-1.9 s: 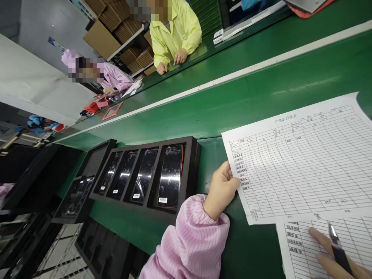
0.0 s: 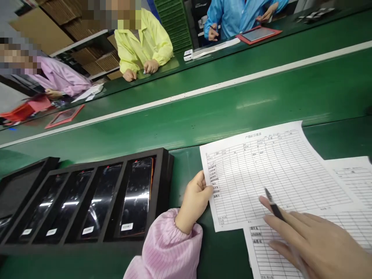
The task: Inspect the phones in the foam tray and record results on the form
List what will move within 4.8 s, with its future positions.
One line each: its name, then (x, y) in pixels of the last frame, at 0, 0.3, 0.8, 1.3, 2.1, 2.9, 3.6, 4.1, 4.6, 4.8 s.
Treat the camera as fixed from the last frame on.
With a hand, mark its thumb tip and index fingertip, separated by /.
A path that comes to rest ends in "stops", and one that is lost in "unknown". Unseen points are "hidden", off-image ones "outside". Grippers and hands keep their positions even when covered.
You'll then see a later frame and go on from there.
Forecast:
white printed inspection form: (273, 180) (271, 179) (268, 175) (268, 176) (268, 178) (264, 175) stops
clear pen with black grip: (287, 234) (271, 225) (271, 224) (265, 225) (269, 226) (260, 222) (255, 226) (257, 225) (263, 224) (265, 223)
right hand: (282, 237)/(265, 217) (261, 211)/(250, 201) (269, 210)/(258, 215) (271, 214)/(247, 208) (275, 214)/(252, 208) (263, 219)/(245, 207) (262, 219)/(237, 211) (260, 219)/(238, 209) (258, 225)/(244, 204) (260, 223)/(248, 204)

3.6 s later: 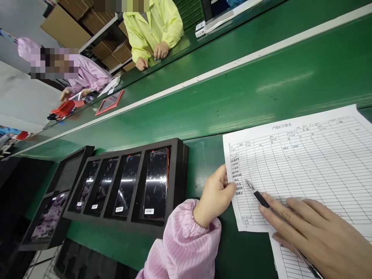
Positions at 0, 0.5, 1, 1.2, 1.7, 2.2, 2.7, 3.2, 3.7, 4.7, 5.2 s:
white printed inspection form: (302, 172) (301, 172) (302, 175) (300, 175) (301, 177) (301, 177) (301, 176) (300, 178) (298, 181) (301, 182) (305, 177)
clear pen with black grip: (285, 230) (288, 230) (296, 230) (299, 230) (310, 230) (329, 233) (343, 237) outside outside outside outside
left hand: (236, 186)/(242, 167) (236, 185)/(241, 168) (237, 184)/(240, 168) (238, 183)/(241, 168) (238, 183)/(240, 168) (239, 182)/(241, 167) (239, 182)/(241, 168) (241, 183)/(240, 168) (242, 181)/(239, 164) (243, 182)/(238, 164) (239, 184)/(238, 166)
right hand: (294, 223)/(260, 210) (293, 224)/(263, 208) (288, 230)/(271, 204) (292, 229)/(276, 204) (301, 227)/(289, 203) (341, 224)/(310, 200) (351, 218)/(321, 200) outside/(348, 188) outside/(347, 183) outside/(352, 189) unknown

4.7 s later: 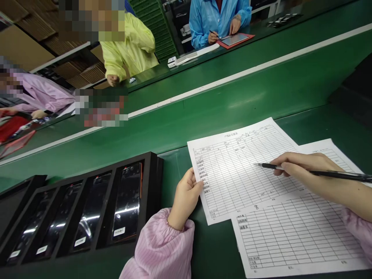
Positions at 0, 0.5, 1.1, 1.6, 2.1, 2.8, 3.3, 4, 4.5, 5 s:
white printed inspection form: (245, 172) (245, 167) (245, 169) (245, 170) (246, 168) (232, 159) (233, 151) (226, 152) (222, 153) (221, 154)
clear pen with black grip: (314, 173) (308, 172) (301, 172) (312, 172) (317, 172) (368, 185) (337, 213) (304, 242) (338, 246) hidden
left hand: (207, 181)/(204, 167) (205, 183)/(203, 168) (206, 179)/(204, 167) (207, 178)/(205, 167) (207, 178)/(204, 167) (201, 171)/(194, 164) (197, 171)/(192, 164) (197, 169)/(192, 163) stops

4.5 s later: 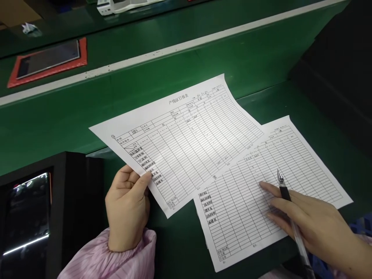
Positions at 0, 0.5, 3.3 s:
white printed inspection form: (184, 142) (183, 143) (178, 136)
clear pen with black grip: (295, 225) hidden (348, 110)

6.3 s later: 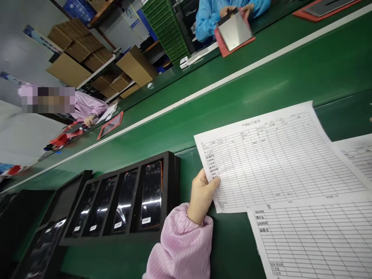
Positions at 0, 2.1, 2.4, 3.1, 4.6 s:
white printed inspection form: (272, 161) (266, 155) stops
left hand: (221, 177)/(219, 168) (281, 256)/(283, 253) (283, 257)/(281, 252) (319, 262)/(323, 260) (357, 267)/(362, 254)

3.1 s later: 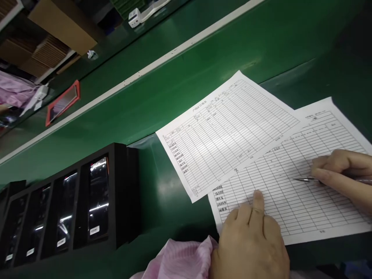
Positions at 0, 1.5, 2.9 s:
left hand: (265, 232)/(268, 228) (293, 226)/(298, 215) (293, 223)/(296, 211)

